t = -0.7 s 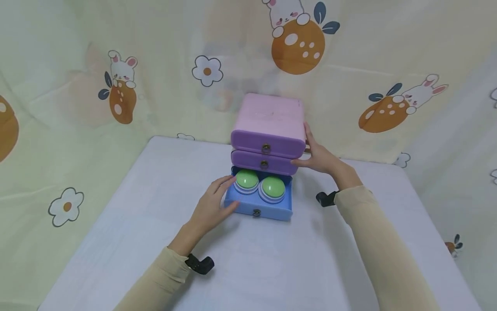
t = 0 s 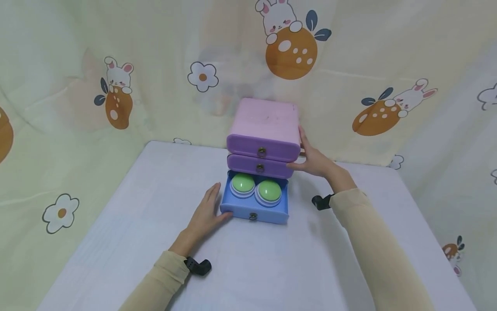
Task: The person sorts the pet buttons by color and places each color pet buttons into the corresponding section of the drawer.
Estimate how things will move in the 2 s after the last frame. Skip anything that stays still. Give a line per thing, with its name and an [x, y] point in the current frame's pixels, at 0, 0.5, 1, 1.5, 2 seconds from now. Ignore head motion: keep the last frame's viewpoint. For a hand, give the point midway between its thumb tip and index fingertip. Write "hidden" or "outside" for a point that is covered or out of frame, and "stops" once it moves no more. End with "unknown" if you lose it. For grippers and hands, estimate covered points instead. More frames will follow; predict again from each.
blue plastic drawer: [255, 207] [254, 206] [255, 199] [257, 190] [257, 185]
left hand: [235, 197] [236, 194] [237, 187] [240, 178] [244, 174]

